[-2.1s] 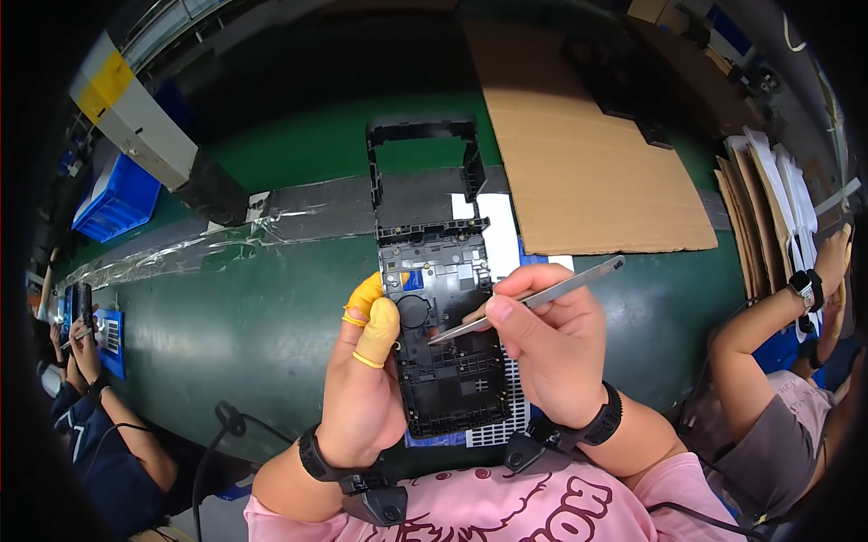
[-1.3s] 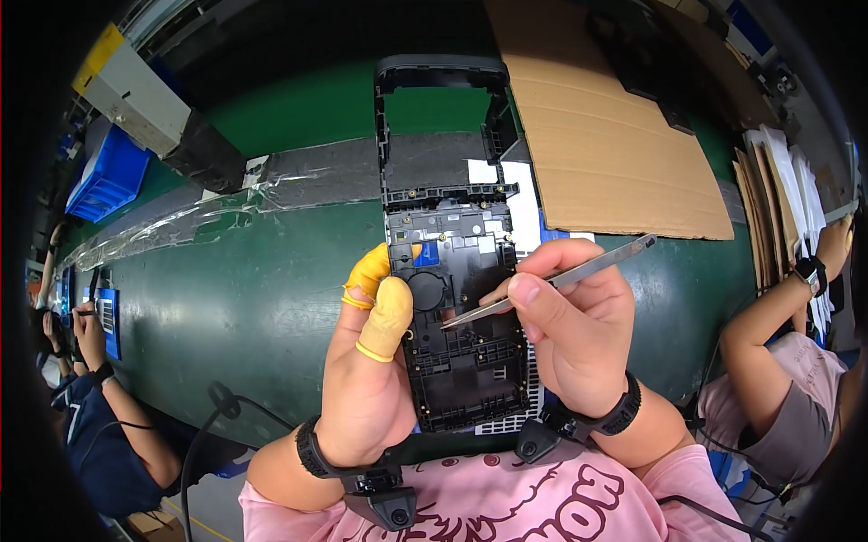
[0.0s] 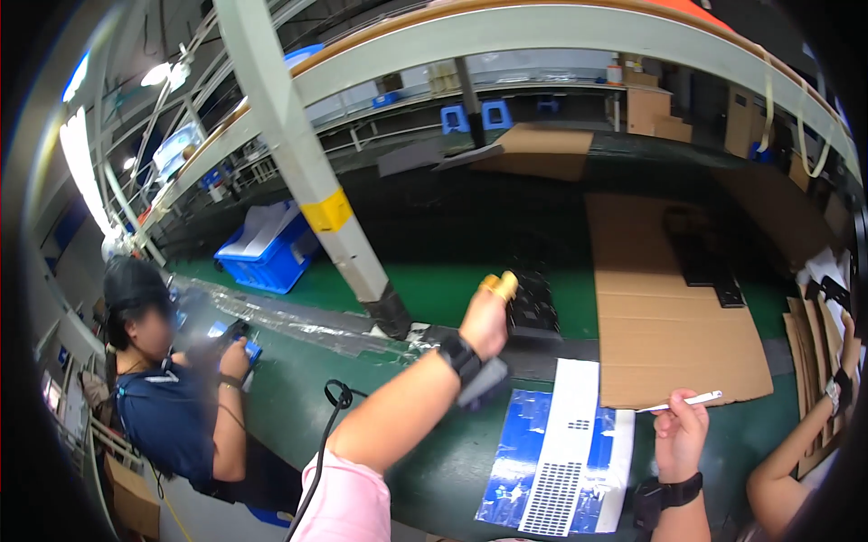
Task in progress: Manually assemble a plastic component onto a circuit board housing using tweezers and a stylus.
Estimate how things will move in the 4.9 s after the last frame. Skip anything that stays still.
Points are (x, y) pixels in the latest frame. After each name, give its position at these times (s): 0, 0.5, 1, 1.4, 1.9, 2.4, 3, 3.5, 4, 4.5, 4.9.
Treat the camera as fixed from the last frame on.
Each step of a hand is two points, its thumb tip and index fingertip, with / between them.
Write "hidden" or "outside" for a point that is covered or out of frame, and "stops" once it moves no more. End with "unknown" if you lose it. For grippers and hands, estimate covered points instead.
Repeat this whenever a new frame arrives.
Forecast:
metal tweezers: (681, 402) (672, 407) (671, 405) (667, 404) (672, 406) (671, 407) (686, 416) (670, 426) (690, 425) (707, 413) (677, 413)
black plastic housing: (830, 293) (830, 293) (830, 293) (830, 293) (830, 293) (830, 293) (830, 293) (830, 293) (830, 293) (744, 332) (755, 451)
left hand: (514, 288)/(518, 285) (514, 392)/(515, 376) (517, 392)/(520, 376) (517, 400)/(521, 384) (522, 398)/(525, 382) (497, 395)/(502, 383) (507, 401)/(511, 388) (509, 403)/(513, 389) (634, 309)/(629, 313) (633, 291)/(625, 286) (500, 305)/(498, 303)
right hand: (680, 396)/(682, 393) (664, 403)/(665, 402) (661, 403)/(663, 400) (646, 410)/(643, 409) (649, 408)/(650, 408) (638, 410)/(637, 407) (653, 413)/(656, 405) (630, 441)/(625, 429) (664, 421)/(666, 416) (677, 404)/(683, 392) (654, 408)/(654, 405)

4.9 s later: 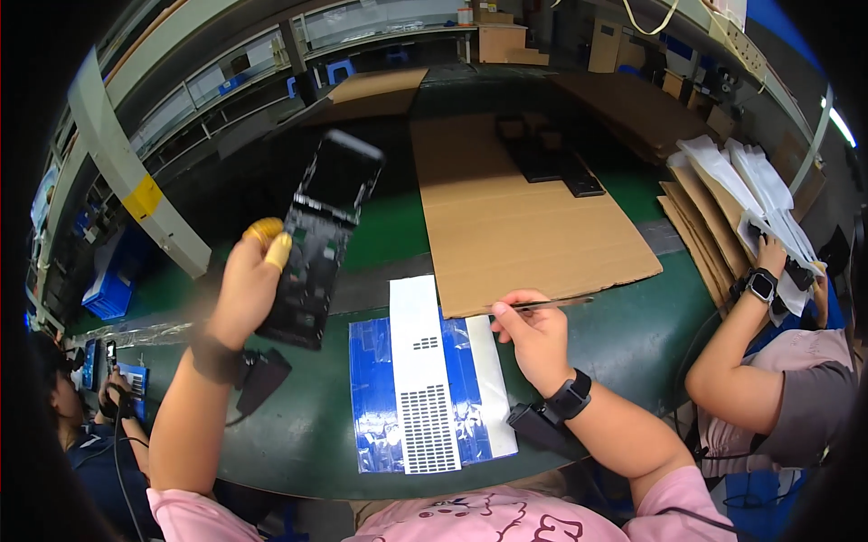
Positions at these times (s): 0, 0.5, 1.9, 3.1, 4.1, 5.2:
metal tweezers: (532, 306) (495, 317) (475, 327) (443, 370) (453, 366) (486, 322)
black plastic housing: (317, 247) (298, 326) (321, 324) (373, 345) (378, 340) (332, 316)
left hand: (287, 239)/(291, 239) (326, 327)/(346, 324) (335, 330)/(351, 320) (353, 350)/(377, 338) (399, 397)/(374, 335) (317, 327)/(332, 314)
right hand: (501, 307)/(501, 304) (466, 321)/(471, 318) (462, 333)/(456, 323) (428, 381)/(424, 360) (429, 377)/(426, 358) (464, 323)/(469, 315)

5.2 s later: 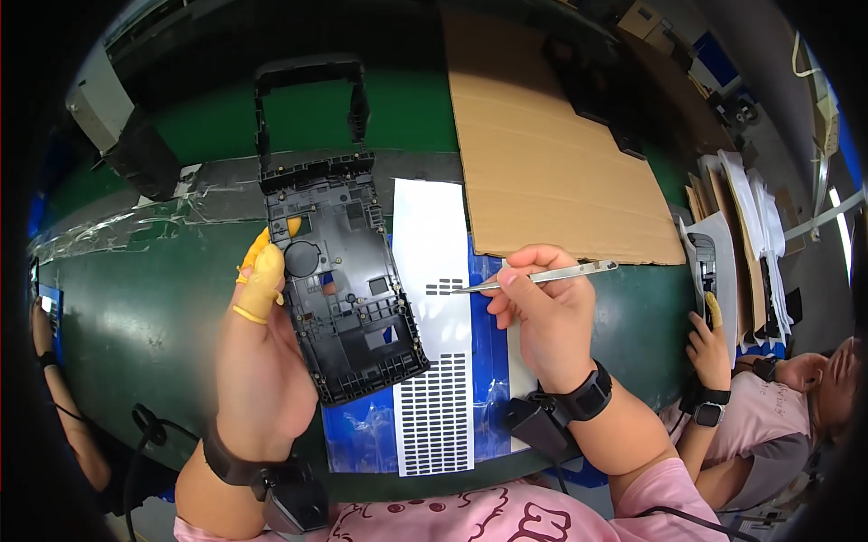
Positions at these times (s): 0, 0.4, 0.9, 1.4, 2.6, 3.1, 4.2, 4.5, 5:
metal tweezers: (537, 278) (535, 280) (528, 355) (525, 357) (585, 306) (578, 285) hidden hidden hidden
black plastic housing: (336, 257) (353, 267) (409, 325) (404, 320) (399, 260) (307, 35) stops
left hand: (269, 250)/(298, 224) (287, 263)/(319, 232) (368, 329)/(394, 291) (363, 334)/(397, 291) (373, 292)/(377, 236) (289, 213)/(275, 167) (286, 246)/(281, 225) (291, 248)/(290, 231) (282, 252)/(281, 230)
right hand: (505, 272)/(509, 260) (516, 273)/(516, 259) (507, 363)/(505, 330) (507, 365)/(504, 335) (578, 296)/(575, 280) (556, 274)/(550, 265) (631, 187)/(628, 185) (649, 215)/(652, 216) unknown

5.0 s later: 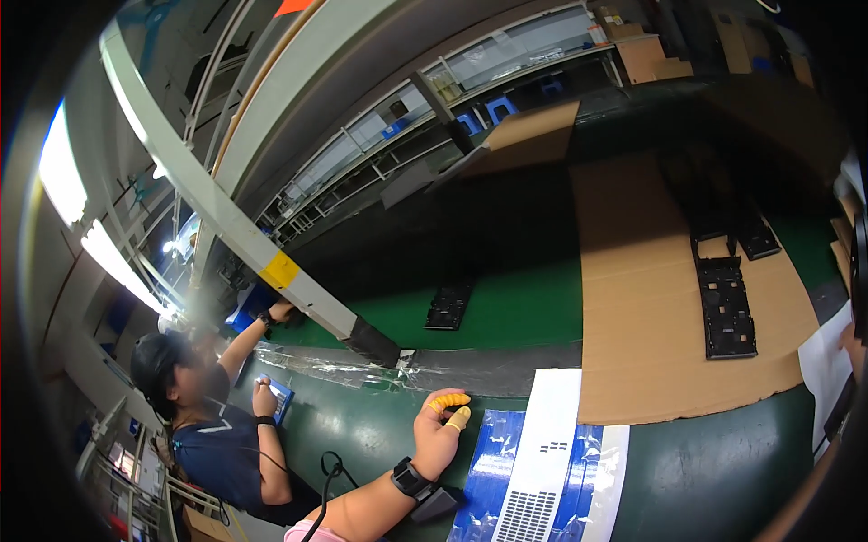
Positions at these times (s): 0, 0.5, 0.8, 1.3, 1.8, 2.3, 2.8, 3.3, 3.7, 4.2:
metal tweezers: hidden hidden hidden hidden hidden hidden (602, 438) (604, 436) (602, 440) (539, 477)
black plastic housing: (724, 298) (724, 298) (724, 298) (724, 298) (673, 281) (442, 436) (447, 421) (453, 420) (464, 421) (497, 445)
left hand: (468, 413)/(468, 400) (469, 414)/(467, 399) (466, 411)/(465, 396) (601, 341)/(597, 324) (644, 285)/(634, 290) (410, 417)/(425, 403) (416, 410)/(432, 396) (416, 418)/(435, 400) (429, 421)/(446, 402) (458, 443)/(481, 418)

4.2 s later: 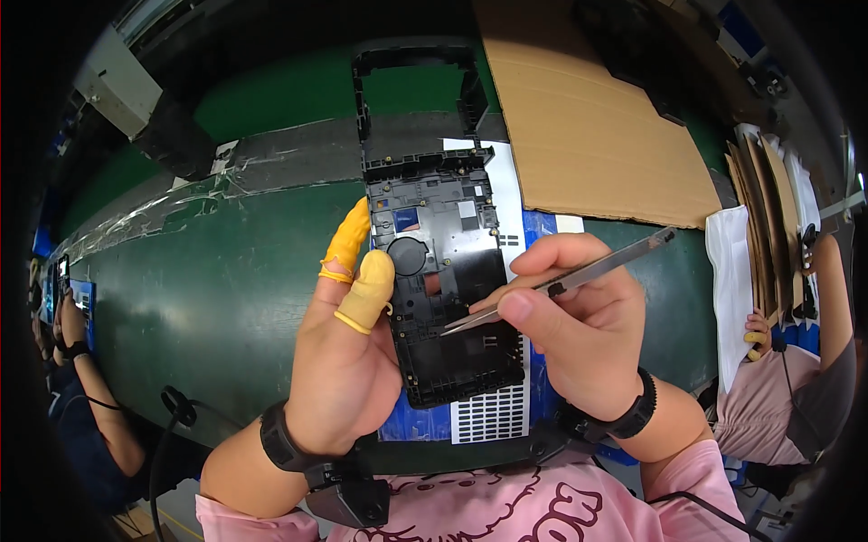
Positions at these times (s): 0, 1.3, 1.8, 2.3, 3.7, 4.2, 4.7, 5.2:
metal tweezers: (559, 285) (556, 297) (589, 216) (581, 218) (565, 286) (565, 285) (561, 286) (681, 252)
black plastic housing: (439, 244) (439, 253) (351, 213) (380, 227) hidden hidden (457, 268) (427, 257)
left hand: (374, 248)/(387, 203) (429, 326)/(387, 213) (305, 239)/(301, 180) (322, 243)/(321, 199) unknown
right hand: (506, 305)/(516, 264) (498, 311)/(510, 284) (561, 210)/(558, 205) (551, 212)/(550, 211) (534, 284)/(532, 255) (533, 287)/(530, 255) (528, 283)/(525, 251) (693, 237)/(679, 218)

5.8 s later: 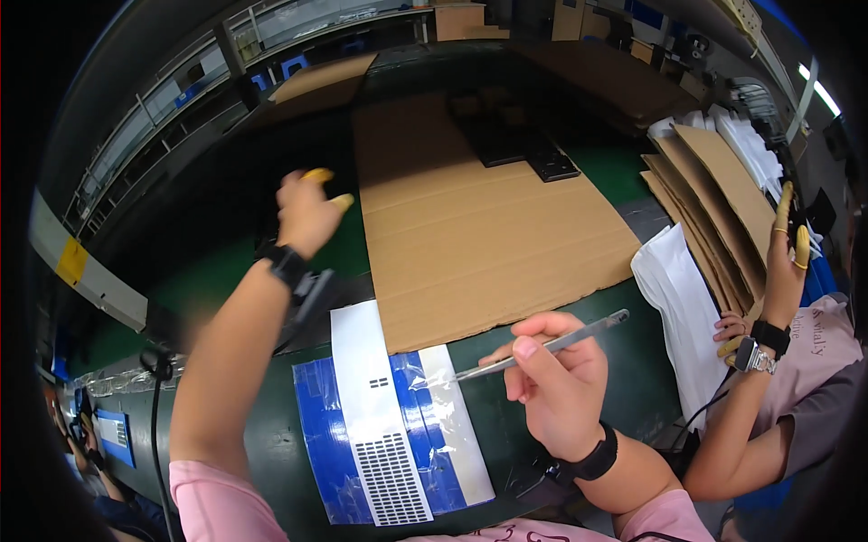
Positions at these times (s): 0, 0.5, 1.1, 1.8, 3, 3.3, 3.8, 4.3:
metal tweezers: (545, 347) (564, 341) (498, 339) (444, 346) (379, 442) stops
black plastic housing: (487, 131) (475, 134) (286, 353) (246, 394) (308, 405) stops
left hand: (342, 198)/(323, 177) (462, 135)/(446, 139) (243, 388)/(254, 336) (231, 437)/(226, 383) (285, 423)/(296, 390) unknown
right hand: (524, 344)/(519, 328) (536, 343)/(530, 324) (467, 338)/(464, 334) (417, 349)/(421, 334) (368, 450)/(357, 419) stops

